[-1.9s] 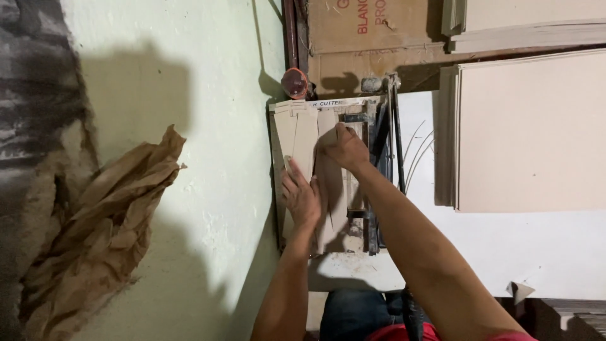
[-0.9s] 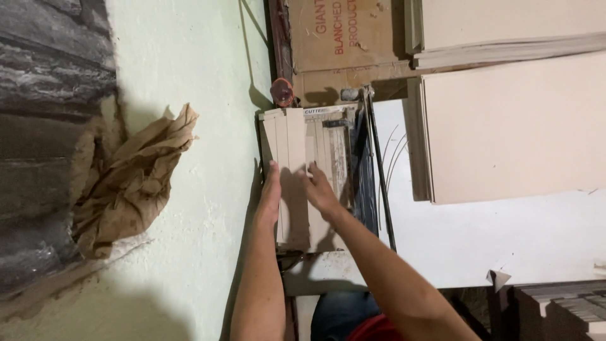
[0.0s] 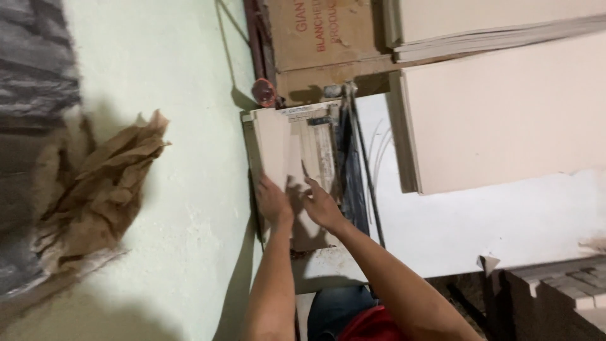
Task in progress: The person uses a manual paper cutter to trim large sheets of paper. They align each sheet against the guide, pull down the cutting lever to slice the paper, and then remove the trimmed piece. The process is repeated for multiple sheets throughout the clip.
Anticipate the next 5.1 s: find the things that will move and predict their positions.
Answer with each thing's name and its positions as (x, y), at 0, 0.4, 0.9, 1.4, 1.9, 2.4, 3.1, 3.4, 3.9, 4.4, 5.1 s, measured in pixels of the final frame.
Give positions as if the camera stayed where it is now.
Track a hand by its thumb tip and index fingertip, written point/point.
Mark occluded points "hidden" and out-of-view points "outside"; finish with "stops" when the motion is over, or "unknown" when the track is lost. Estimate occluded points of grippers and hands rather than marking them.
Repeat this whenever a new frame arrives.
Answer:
large beige paper sheet: (516, 116) (516, 116) (516, 116) (580, 102) (554, 104) (582, 116) (507, 159) (507, 159) (507, 159) (507, 159) (528, 160)
left hand: (287, 175)/(261, 176) (293, 173)/(251, 163) (319, 164)/(277, 146) (458, 185)/(426, 166) (441, 172)/(431, 172) (524, 195)/(512, 200) (331, 299)/(328, 291) (315, 284)/(303, 275) (315, 250)/(305, 248) (302, 273)/(288, 260) (338, 259)/(329, 244)
right hand: (304, 195)/(306, 179) (438, 275)/(434, 253) outside (491, 200)/(505, 180) (490, 201)/(496, 176) (580, 194)/(555, 194) (430, 248)/(420, 249) (389, 213)/(384, 196) (385, 210)/(357, 182) (388, 232)/(382, 219) (460, 230)/(464, 234)

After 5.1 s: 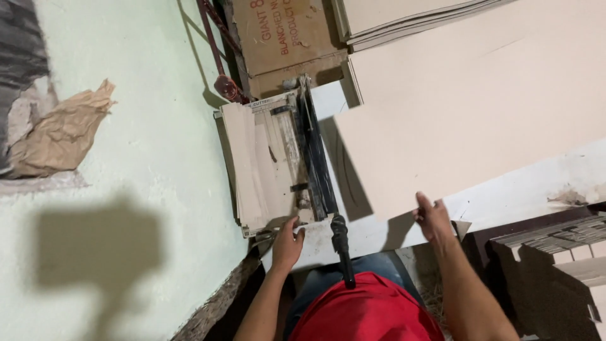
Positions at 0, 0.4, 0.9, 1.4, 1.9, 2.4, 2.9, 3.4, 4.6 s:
large beige paper sheet: (478, 123) (455, 130) (435, 118) (435, 114) (435, 114) (435, 114) (446, 114) (426, 114) (451, 111)
paper cutter lever with black handle: (332, 197) (332, 197) (332, 197) (332, 197) (332, 181) (332, 192) stops
narrow beige paper strip: hidden hidden hidden hidden (313, 143) (309, 157) (276, 161) (275, 157) hidden
left hand: (302, 228)/(296, 218) (309, 210)/(307, 203) (319, 175)/(307, 151) (312, 183)/(308, 148) (309, 178)/(309, 145) (328, 193)/(324, 198) (294, 193)/(295, 186) (322, 184)/(309, 147) (304, 207)/(302, 206)
right hand: (418, 194)/(427, 199) (372, 205)/(374, 214) (358, 184)/(355, 193) (352, 199)/(356, 209) (336, 238)/(343, 213) (355, 216)/(351, 210) (403, 182)/(404, 191) (374, 184)/(371, 196) (402, 178)/(406, 188)

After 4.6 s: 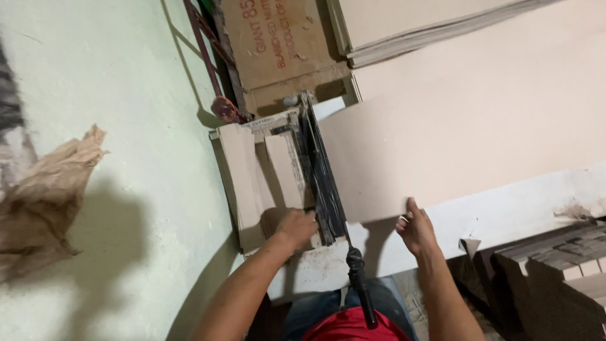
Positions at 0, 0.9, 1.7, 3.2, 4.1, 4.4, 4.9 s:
large beige paper sheet: (464, 133) (464, 132) (464, 132) (464, 132) (453, 147) (451, 142) (453, 139)
paper cutter lever with black handle: (344, 220) (339, 206) (345, 216) stops
narrow beige paper strip: hidden hidden (300, 188) (274, 182) stops
left hand: (311, 232)/(309, 231) (328, 214)/(317, 171) (325, 229)/(325, 230) (335, 210)/(331, 172) (308, 231)/(308, 215) (299, 199)/(287, 177) (334, 207)/(319, 168)
right hand: (413, 200)/(415, 207) (342, 280)/(352, 242) (408, 206)/(422, 211) (347, 277)/(367, 239) (391, 215)/(391, 223) (388, 208)/(386, 216) (385, 213)/(381, 222)

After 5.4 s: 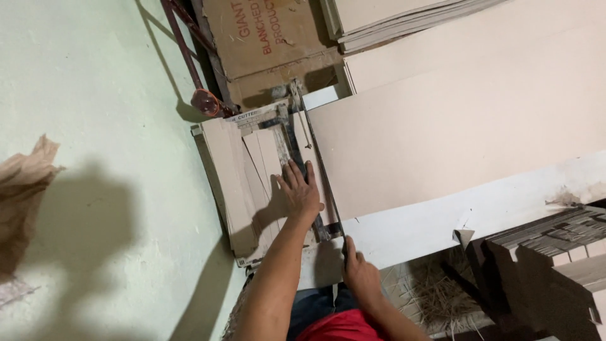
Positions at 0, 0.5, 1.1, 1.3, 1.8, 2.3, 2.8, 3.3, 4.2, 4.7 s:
large beige paper sheet: (459, 128) (459, 128) (457, 134) (451, 133) (457, 128) (457, 128) (460, 143) (444, 131) stops
paper cutter lever with black handle: (332, 197) (339, 216) (339, 216) (339, 216) (336, 204) (341, 216) (341, 216) (341, 216) (335, 195) (339, 217)
narrow beige paper strip: (312, 161) (312, 176) (274, 178) (273, 180) (273, 180) (273, 180) hidden hidden hidden hidden
narrow beige paper strip: hidden hidden hidden hidden hidden (312, 167) (274, 182) stops
narrow beige paper strip: hidden hidden hidden hidden hidden hidden hidden hidden (318, 166) (295, 182)
left hand: (326, 208)/(309, 161) (336, 212)/(335, 214) (311, 209)/(306, 182) (328, 210)/(309, 177) (325, 214)/(310, 167) (330, 206)/(325, 208) (289, 225)/(292, 218) (326, 212)/(309, 174) (327, 213)/(312, 166) (315, 227)/(317, 228)
right hand: (347, 265)/(350, 237) (375, 240)/(368, 238) (388, 210)/(383, 217) (384, 205)/(380, 213) (344, 275)/(351, 239) (364, 262)/(361, 240) (414, 207)/(415, 217) (377, 210)/(372, 223) (346, 265)/(353, 234) (403, 201)/(412, 205)

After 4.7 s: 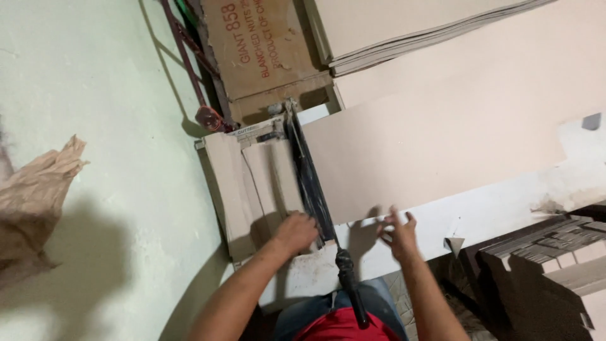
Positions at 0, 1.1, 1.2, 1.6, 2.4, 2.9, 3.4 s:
large beige paper sheet: (431, 140) (431, 140) (431, 140) (431, 140) (433, 145) (414, 155) (413, 147)
paper cutter lever with black handle: (331, 223) (331, 218) (326, 203) (333, 218) (333, 223) (333, 223) (329, 212)
narrow beige paper strip: (290, 189) (268, 186) (268, 186) (268, 186) hidden hidden hidden
narrow beige paper strip: hidden hidden (309, 172) (312, 174) (270, 190) stops
left hand: (309, 233)/(310, 234) (320, 219)/(303, 192) (320, 218)/(305, 174) (317, 218)/(323, 208) (293, 221)/(291, 207) (316, 210)/(304, 179) (317, 219)/(303, 176)
right hand: (391, 206)/(401, 211) (335, 285)/(347, 245) (341, 278)/(348, 244) (350, 258)/(349, 246) (408, 206)/(411, 213) (384, 214)/(385, 220) (324, 289)/(343, 244)

